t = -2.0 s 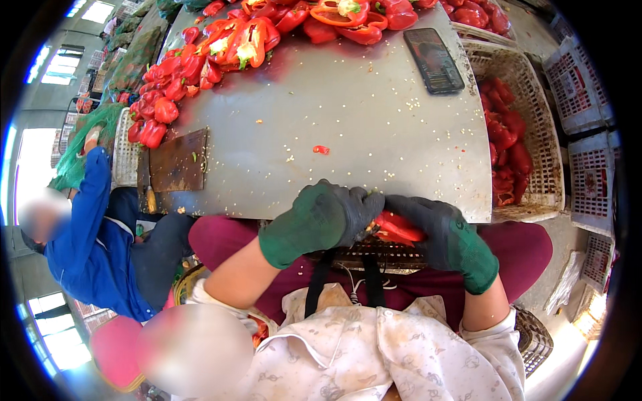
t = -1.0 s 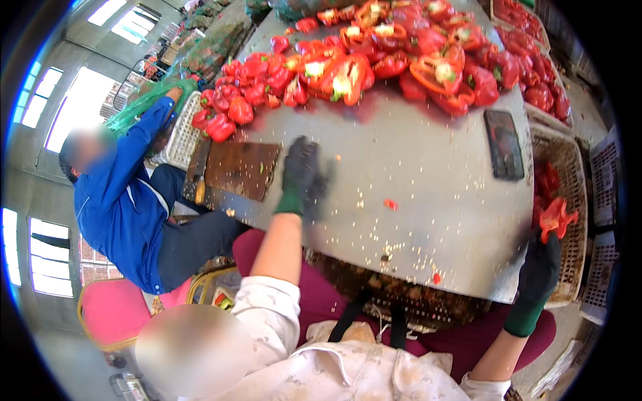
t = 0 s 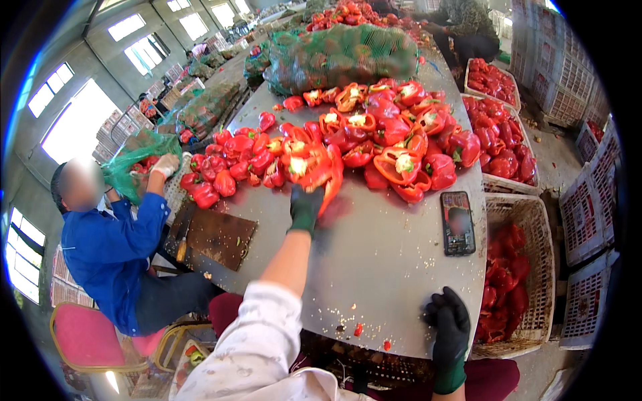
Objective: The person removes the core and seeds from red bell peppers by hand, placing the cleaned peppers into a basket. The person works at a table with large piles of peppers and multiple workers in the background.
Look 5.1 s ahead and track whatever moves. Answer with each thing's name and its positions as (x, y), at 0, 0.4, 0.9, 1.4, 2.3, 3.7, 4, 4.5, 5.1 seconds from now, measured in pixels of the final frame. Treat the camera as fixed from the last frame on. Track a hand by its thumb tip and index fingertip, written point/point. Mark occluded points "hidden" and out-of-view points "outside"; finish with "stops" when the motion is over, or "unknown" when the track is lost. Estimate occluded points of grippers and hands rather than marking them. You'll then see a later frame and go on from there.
split red bell pepper: (319, 172) (398, 287) (420, 297) (414, 311) (415, 311) (378, 299) (372, 299) (354, 304) (326, 312)
left hand: (324, 179)/(313, 171) (387, 299)/(381, 276) (403, 310)/(400, 285) (350, 329)/(360, 307) (401, 285)/(400, 257) (386, 299)/(380, 263) (377, 283)/(382, 264) (351, 291)/(356, 270) (325, 299)/(321, 279)
right hand: (445, 309)/(446, 290) (387, 320)/(421, 280) (423, 318)/(429, 302) (428, 312)/(437, 298) (423, 314)/(428, 283) (403, 305)/(395, 302) (401, 309)/(389, 308) (403, 292)/(388, 279) (380, 292)/(364, 283)

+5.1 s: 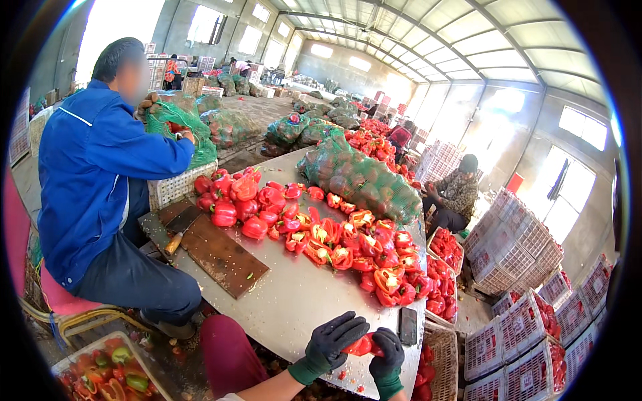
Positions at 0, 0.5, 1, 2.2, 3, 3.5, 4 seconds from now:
split red bell pepper: (362, 346) (349, 374) (437, 361) hidden hidden hidden hidden
red bell pepper half: (342, 258) (342, 258) (342, 258) (342, 258) (347, 294) (399, 357) (389, 366)
left hand: (346, 342)/(364, 325) (356, 356)/(353, 343) (415, 354)/(417, 336) (334, 342)/(334, 340) (348, 302)/(343, 285) (389, 368)/(395, 341) (384, 372)/(384, 348)
right hand: (376, 346)/(373, 337) (374, 374)/(360, 366) (439, 379)/(435, 370) (420, 358)/(414, 354) (392, 369)/(396, 352) (411, 356)/(401, 344) (395, 364)/(386, 353)

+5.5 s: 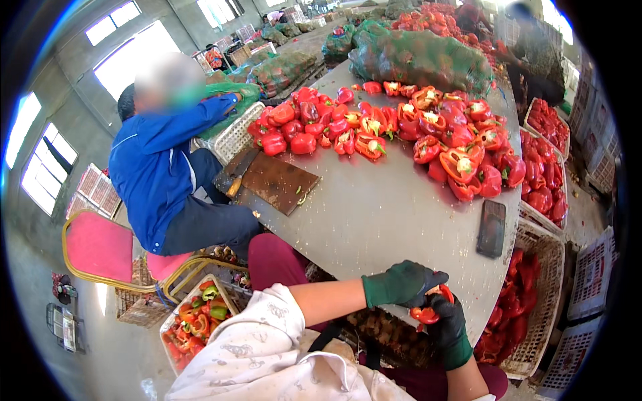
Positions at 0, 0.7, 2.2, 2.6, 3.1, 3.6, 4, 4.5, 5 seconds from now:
red bell pepper half: (432, 305) (446, 291) (427, 290) (442, 280) (482, 274) (534, 286) (534, 286) hidden hidden
large red bell pepper half: (459, 164) (459, 164) (459, 164) (459, 164) (459, 164) (459, 164) (459, 164) (456, 170) (457, 295)
left hand: (426, 303)/(444, 279) (442, 286)/(436, 275) (379, 307)/(386, 293) (377, 279)/(383, 272) (384, 246)/(381, 225) (439, 321)/(450, 316) (448, 212)/(450, 200) (469, 182)/(459, 168) (445, 304)/(454, 277)
right hand: (437, 302)/(426, 292) (444, 296)/(437, 271) (438, 299)/(436, 276) (446, 282)/(448, 266) (490, 290)/(490, 268) (521, 287)/(519, 267) (516, 284)/(509, 268) (496, 277)/(491, 262) (473, 286)/(460, 259)

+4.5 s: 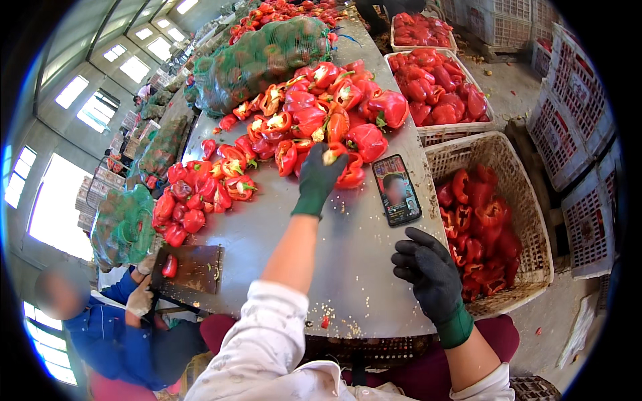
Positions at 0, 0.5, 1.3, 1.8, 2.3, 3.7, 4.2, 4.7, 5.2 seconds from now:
large red bell pepper half: (323, 157) (374, 306) (372, 278) (369, 295) (379, 299) (356, 339) (389, 330) hidden hidden
left hand: (345, 158)/(327, 151) (369, 319)/(367, 282) (341, 280)/(324, 280) (349, 305)/(349, 277) (342, 310)/(346, 290) (336, 323)/(345, 278) (332, 334)/(338, 298) (304, 340)/(306, 322) (364, 221)/(359, 209)
right hand: (421, 252)/(412, 231) (384, 292)/(364, 259) (394, 256)/(386, 246) (403, 269)/(385, 256) (405, 272)/(391, 261) (372, 314)/(364, 307) (395, 296)/(382, 278) (434, 258)/(445, 218) (386, 316)/(375, 298)

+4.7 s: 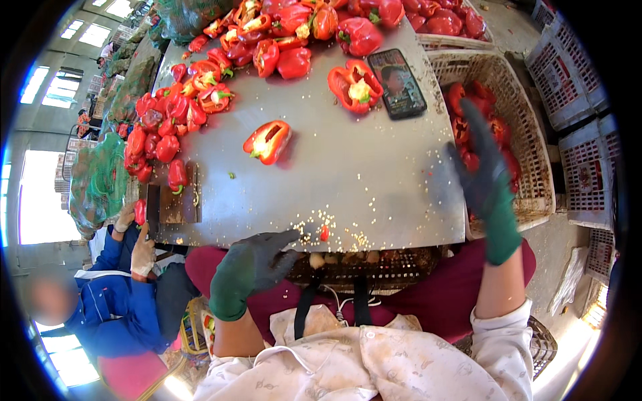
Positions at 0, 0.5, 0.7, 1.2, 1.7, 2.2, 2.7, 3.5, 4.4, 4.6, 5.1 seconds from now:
cut red bell pepper: (355, 86) (355, 86) (350, 79) (369, 212) (357, 223) (382, 216) hidden hidden hidden hidden hidden
red bell pepper half with stem: (268, 141) (268, 141) (268, 141) (268, 141) (268, 141) (268, 141) (276, 141) (372, 192) (387, 200) (520, 138) hidden
left hand: (302, 258)/(301, 237) (361, 113)/(354, 100) (364, 106)/(355, 86) (348, 217)/(373, 193) (350, 221)/(362, 204) (317, 228)/(313, 212) (273, 136)/(254, 136) (364, 187)/(360, 166) (285, 199)/(305, 182) (243, 196)/(266, 185) (268, 91)/(258, 84)
right hand: (446, 155)/(457, 110) (393, 224)/(379, 202) (390, 219)/(374, 197) (366, 236)/(359, 166) (350, 243)/(345, 187) (374, 238)/(365, 191) (451, 138)/(430, 123) (367, 216)/(376, 159) (419, 209)/(377, 157) (517, 149)/(518, 117) (443, 168)/(433, 150)

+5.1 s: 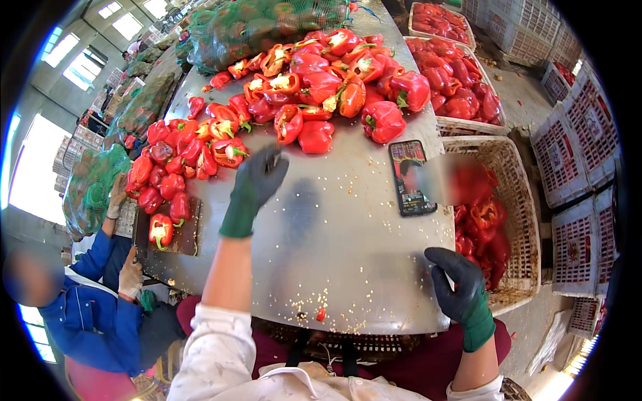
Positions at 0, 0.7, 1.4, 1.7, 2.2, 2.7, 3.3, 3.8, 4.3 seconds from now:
cut red bell pepper: (288, 123) (378, 288) (388, 280) (402, 271) (349, 324) (392, 277) hidden hidden hidden
red bell pepper half: (316, 137) (316, 137) (316, 137) (316, 137) (316, 137) (316, 137) (348, 190) (398, 279) (397, 286)
left hand: (284, 163)/(276, 150) (382, 310)/(379, 283) (389, 324)/(394, 294) (341, 302)/(326, 279) (284, 312)/(281, 292) (304, 222)/(296, 211) (352, 190)/(344, 158) (381, 295)/(380, 250) (376, 288)/(376, 267)
right hand: (439, 269)/(433, 254) (397, 278)/(367, 254) (390, 281)/(372, 265) (408, 282)/(398, 255) (353, 315)/(335, 299) (405, 276)/(389, 257) (413, 262)/(405, 239) (403, 267)/(404, 237) (394, 274)/(392, 252)

